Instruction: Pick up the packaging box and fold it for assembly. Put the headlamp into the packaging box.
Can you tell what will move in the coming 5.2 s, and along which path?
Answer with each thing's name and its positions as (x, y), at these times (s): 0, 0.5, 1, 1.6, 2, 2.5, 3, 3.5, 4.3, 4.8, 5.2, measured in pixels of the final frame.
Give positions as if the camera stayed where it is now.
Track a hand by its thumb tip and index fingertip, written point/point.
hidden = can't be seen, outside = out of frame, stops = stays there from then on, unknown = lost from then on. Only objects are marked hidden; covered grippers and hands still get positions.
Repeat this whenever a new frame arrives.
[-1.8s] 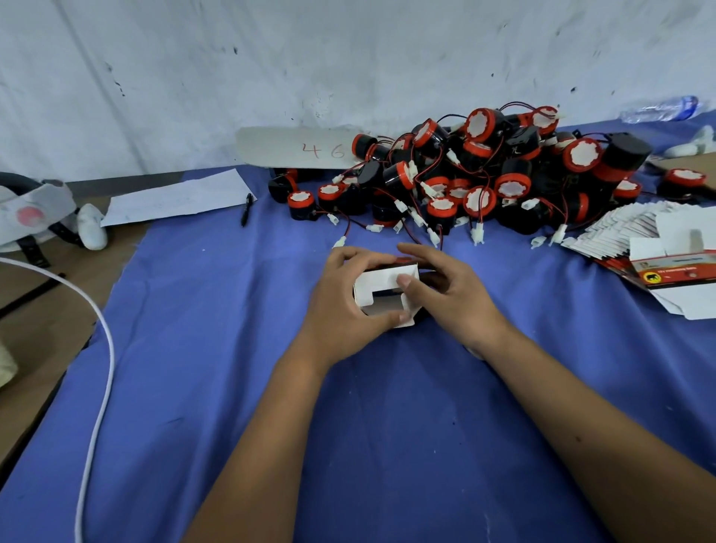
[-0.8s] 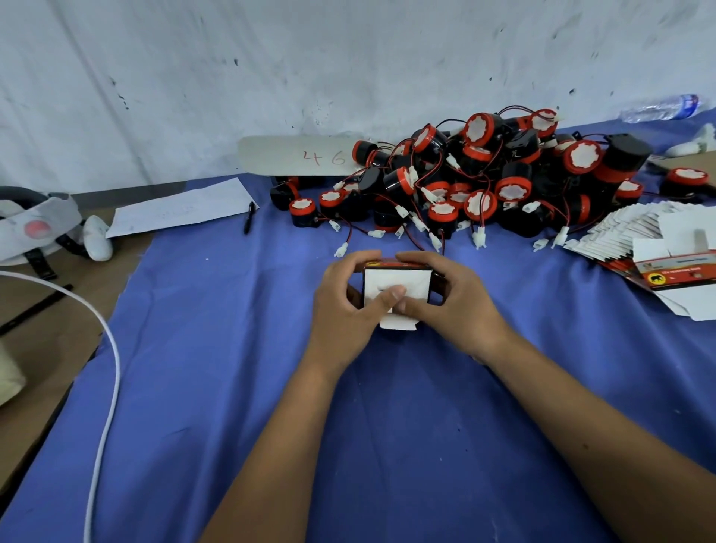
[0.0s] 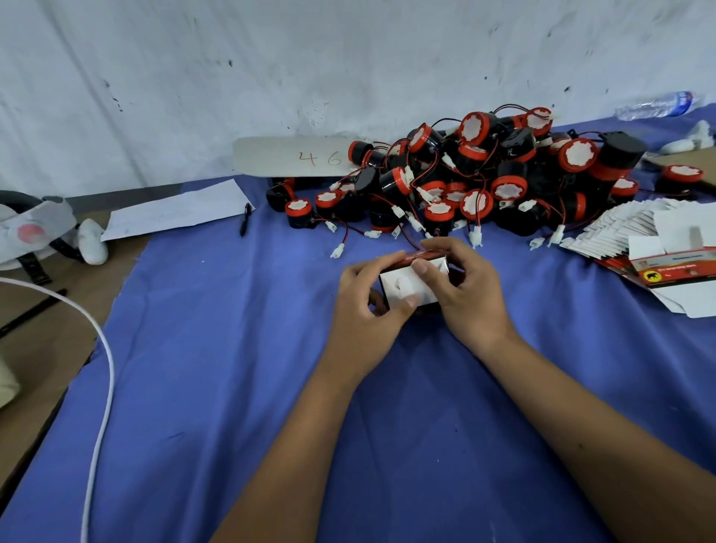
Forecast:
red and white packaging box: (413, 282) (405, 264) (403, 261) (370, 281) (380, 288) (380, 287) (341, 284) (351, 297) (356, 294) (365, 289) (368, 289)
black and red headlamp: (509, 187) (509, 187) (509, 187) (509, 187) (511, 185) (476, 216) (411, 306) (355, 253) (363, 272) (370, 286) (371, 286)
left hand: (409, 292)/(407, 252) (392, 284)/(391, 243) (374, 269)/(380, 244) (362, 284)/(360, 266) (362, 280)/(347, 257) (356, 285)/(350, 259) (313, 286)/(311, 275) (332, 285)/(336, 279) (327, 269)/(339, 290) (353, 273)/(354, 277) (352, 272)/(352, 276)
right hand: (418, 260)/(423, 245) (414, 271)/(419, 243) (414, 267)/(428, 243) (431, 265)/(415, 254) (500, 234)/(514, 169) (472, 229)/(475, 204) (414, 266)/(429, 271) (352, 263)/(346, 249) (357, 290)/(373, 251) (386, 257)/(408, 241) (407, 250)/(429, 262)

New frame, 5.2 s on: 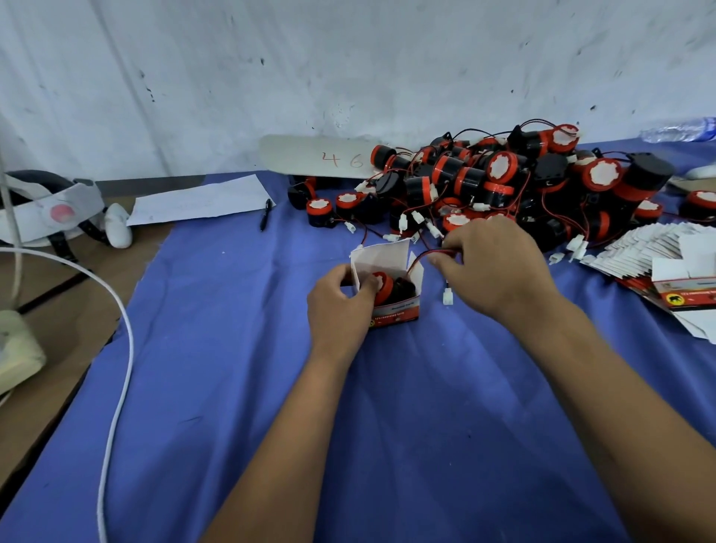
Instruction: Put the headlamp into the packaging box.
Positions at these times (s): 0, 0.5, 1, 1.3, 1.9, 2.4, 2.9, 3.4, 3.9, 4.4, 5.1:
red and white packaging box: (387, 291) (381, 289) (383, 289) (384, 290) (399, 291) (404, 292) (401, 292) (402, 289) (407, 288) (418, 286) (416, 290)
black and red headlamp: (390, 288) hidden hidden hidden hidden (403, 290) (402, 289) (402, 289) (402, 288) (420, 289) (417, 291)
left hand: (372, 273)/(371, 277) (371, 282)/(376, 286) (369, 282)/(382, 282) (374, 281)/(386, 284) (381, 281)/(384, 274) (388, 277)/(381, 270) (383, 278)/(382, 275) (411, 317)/(395, 278) (409, 314)/(405, 251) (402, 306)/(410, 276) (404, 316)/(415, 283)
right hand: (430, 255)/(451, 269) (383, 272)/(390, 284) (393, 277)/(400, 281) (392, 285)/(399, 286) (414, 279)/(419, 280) (422, 268)/(408, 268) (400, 284)/(410, 282) (408, 282)/(417, 280) (408, 268)/(406, 269) (445, 256)/(434, 259) (416, 260)/(421, 272)

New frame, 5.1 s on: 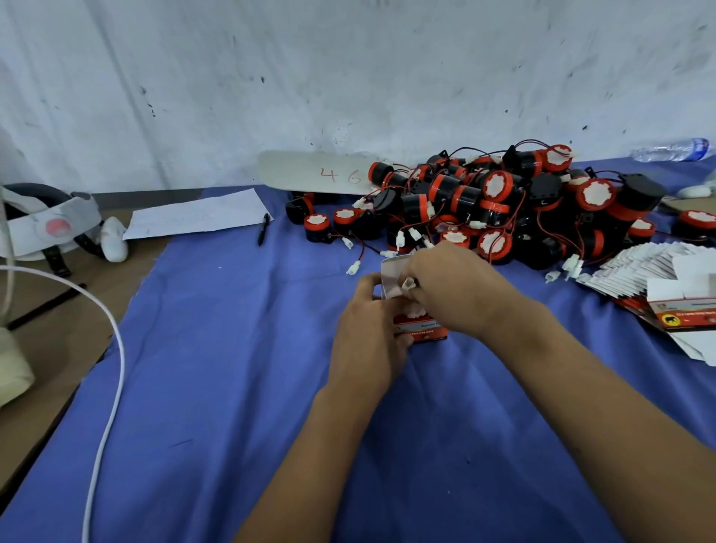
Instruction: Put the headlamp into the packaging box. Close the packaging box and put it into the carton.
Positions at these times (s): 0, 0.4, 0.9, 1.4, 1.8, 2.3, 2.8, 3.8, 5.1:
left hand: (402, 335)/(413, 301) (407, 333)/(413, 304) (408, 335)/(410, 313) (393, 331)/(396, 324) (395, 328)/(391, 324) (396, 330)/(376, 310) (400, 327)/(389, 298) (415, 335)/(383, 287) (401, 308)/(399, 311)
right hand: (414, 279)/(420, 291) (419, 274)/(425, 280) (406, 287)/(407, 308) (389, 286)/(404, 325) (392, 287)/(402, 320) (393, 304)/(400, 329) (392, 314)/(389, 312) (410, 308)/(397, 331) (428, 308)/(437, 280)

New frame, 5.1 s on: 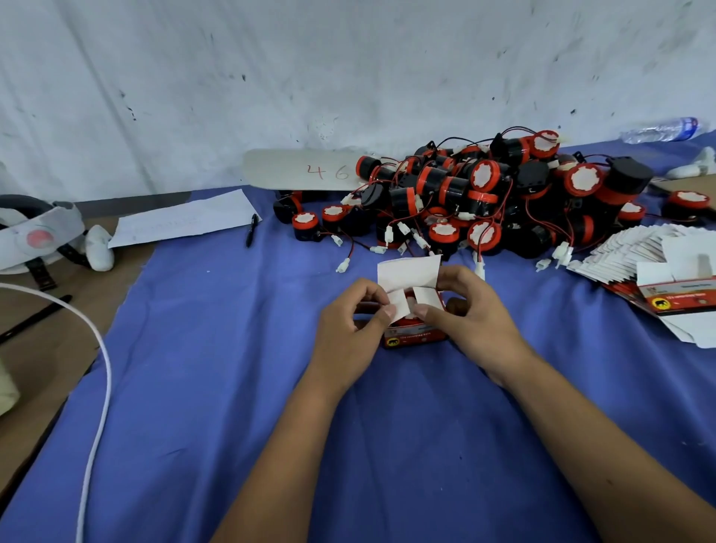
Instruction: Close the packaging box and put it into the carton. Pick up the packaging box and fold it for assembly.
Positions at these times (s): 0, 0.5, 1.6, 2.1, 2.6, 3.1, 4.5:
left hand: (389, 304)/(387, 307) (388, 307)/(385, 302) (388, 313)/(398, 301) (392, 318)/(399, 301) (394, 326)/(406, 317) (408, 330)/(408, 323) outside
right hand: (416, 303)/(425, 274) (427, 300)/(420, 288) (414, 317)/(409, 296) (419, 313)/(409, 296) (424, 312)/(413, 298) (413, 333)/(407, 305) outside

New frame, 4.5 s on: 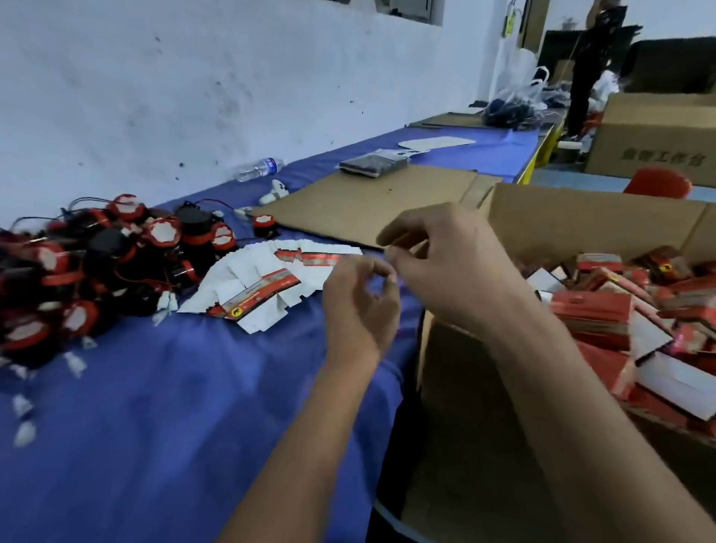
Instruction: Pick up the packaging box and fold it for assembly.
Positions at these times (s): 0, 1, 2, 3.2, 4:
red and white packaging box: (255, 294) (33, 355) outside outside outside
left hand: (385, 282)/(394, 285) (20, 384)/outside outside outside outside
right hand: (396, 249)/(381, 244) (48, 334)/(80, 278) outside outside outside

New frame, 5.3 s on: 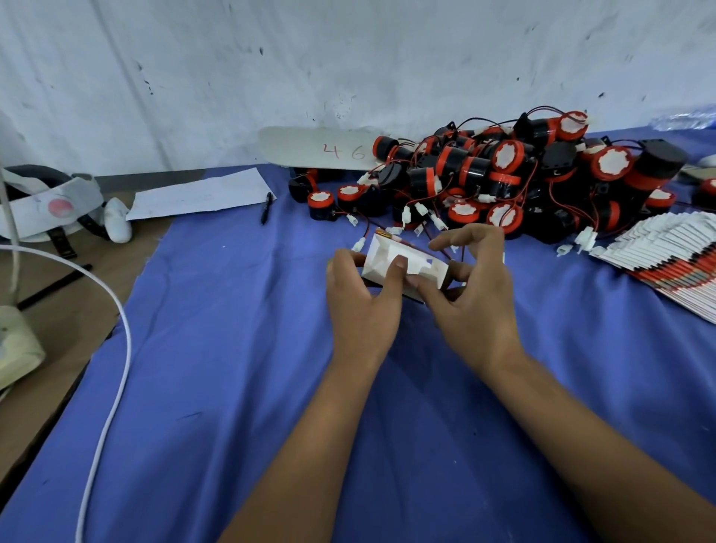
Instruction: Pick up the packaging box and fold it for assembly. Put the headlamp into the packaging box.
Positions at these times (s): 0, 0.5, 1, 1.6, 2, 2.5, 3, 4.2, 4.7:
red and white packaging box: (404, 264) (407, 258) (390, 258) (401, 271) (411, 271) (406, 273) (418, 264) (455, 246) (402, 275)
left hand: (396, 256)/(374, 260) (420, 273)/(380, 237) (407, 269)/(371, 240) (407, 252)/(382, 254) (402, 247)/(390, 262) (389, 251)/(381, 254) (394, 261)/(405, 227) (420, 307)/(414, 250) (387, 263)/(378, 278)
right hand: (413, 272)/(444, 241) (432, 277)/(430, 250) (437, 281)/(423, 246) (417, 277)/(419, 251) (426, 271)/(426, 233) (420, 279)/(412, 244) (431, 263)/(426, 240) (432, 285)/(449, 258) (515, 248)/(488, 242)

